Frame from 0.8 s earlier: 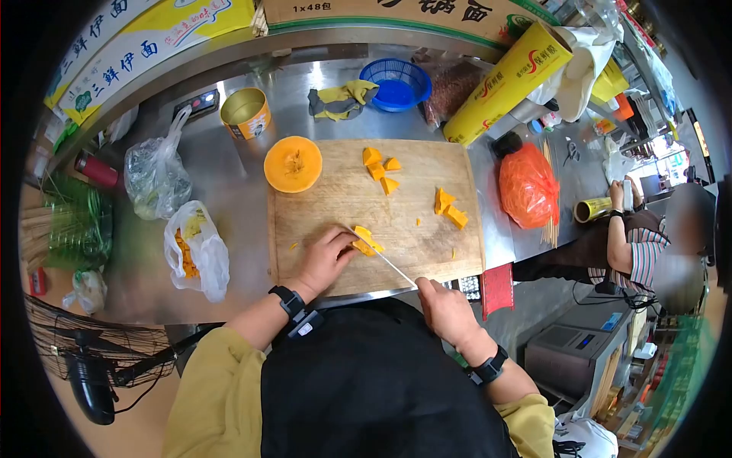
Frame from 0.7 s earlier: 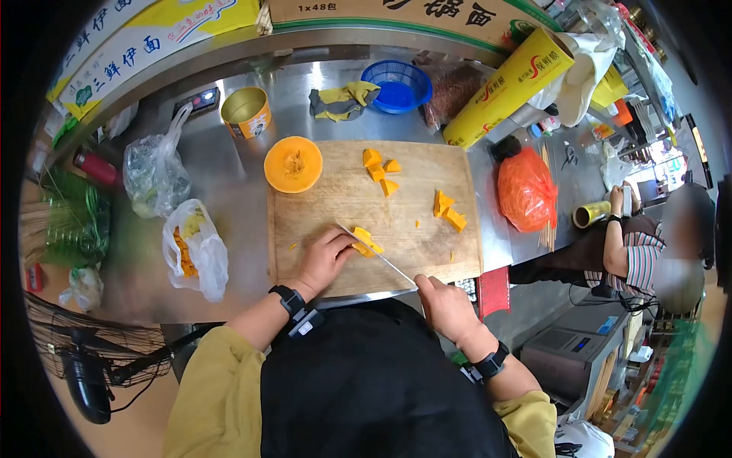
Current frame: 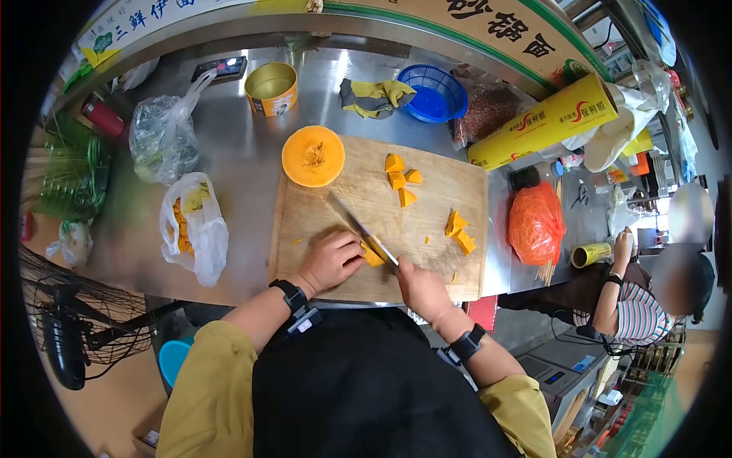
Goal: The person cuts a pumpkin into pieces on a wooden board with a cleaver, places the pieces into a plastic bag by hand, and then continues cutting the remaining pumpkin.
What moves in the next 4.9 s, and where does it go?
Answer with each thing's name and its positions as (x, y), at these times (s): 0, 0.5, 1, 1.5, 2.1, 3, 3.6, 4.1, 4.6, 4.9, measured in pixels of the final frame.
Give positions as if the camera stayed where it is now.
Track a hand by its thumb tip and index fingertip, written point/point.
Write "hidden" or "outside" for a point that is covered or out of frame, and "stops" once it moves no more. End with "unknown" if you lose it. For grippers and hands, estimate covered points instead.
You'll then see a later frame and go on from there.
steel cleaver with wooden handle: (368, 237) (450, 242) (403, 246) (401, 221) (464, 267) (461, 293) (449, 273) (420, 254) (408, 246) (403, 245)
orange pumpkin strips: (375, 248) (388, 243) (387, 238) (386, 237) (388, 232) (393, 239) (391, 240) (386, 238) (383, 238) (379, 239)
orange pumpkin slice: (371, 256) (367, 256) (367, 256) (367, 256) (367, 256) (362, 258) (449, 245) stops
left hand: (362, 257)/(361, 252) (376, 236)/(389, 228) (372, 234)/(375, 228) (374, 226)/(373, 220) (378, 225)/(392, 218) (367, 267)/(371, 254) (381, 257)/(388, 229) (376, 250)/(378, 233) stops
right hand: (402, 278)/(404, 270) (450, 288)/(451, 270) (429, 291)/(435, 284) (422, 266)/(426, 258) (455, 306)/(460, 291) (451, 331)/(455, 327) (443, 322)/(451, 318) (426, 304)/(436, 301) (417, 296)/(426, 290) (413, 293)/(422, 288)

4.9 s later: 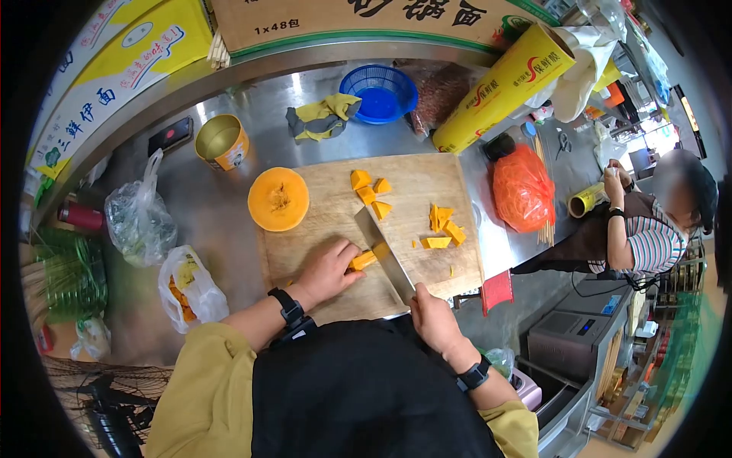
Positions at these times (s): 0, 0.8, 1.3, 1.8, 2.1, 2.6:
steel cleaver with wooden handle: (388, 260) (374, 258) (367, 257) (362, 259) (384, 251) (379, 274)
orange pumpkin strips: (363, 261) (356, 263) (356, 264) (353, 265) (354, 260) (345, 266)
left hand: (363, 274)/(357, 256) (355, 274)/(350, 260) (354, 273)/(351, 260) (352, 274)/(350, 263) (351, 265)/(352, 253) (333, 246)/(353, 246)
right hand: (410, 303)/(418, 296) (400, 304)/(406, 297) (394, 301)/(399, 292) (389, 302)/(394, 292) (395, 290)/(396, 280) (398, 313)/(393, 301)

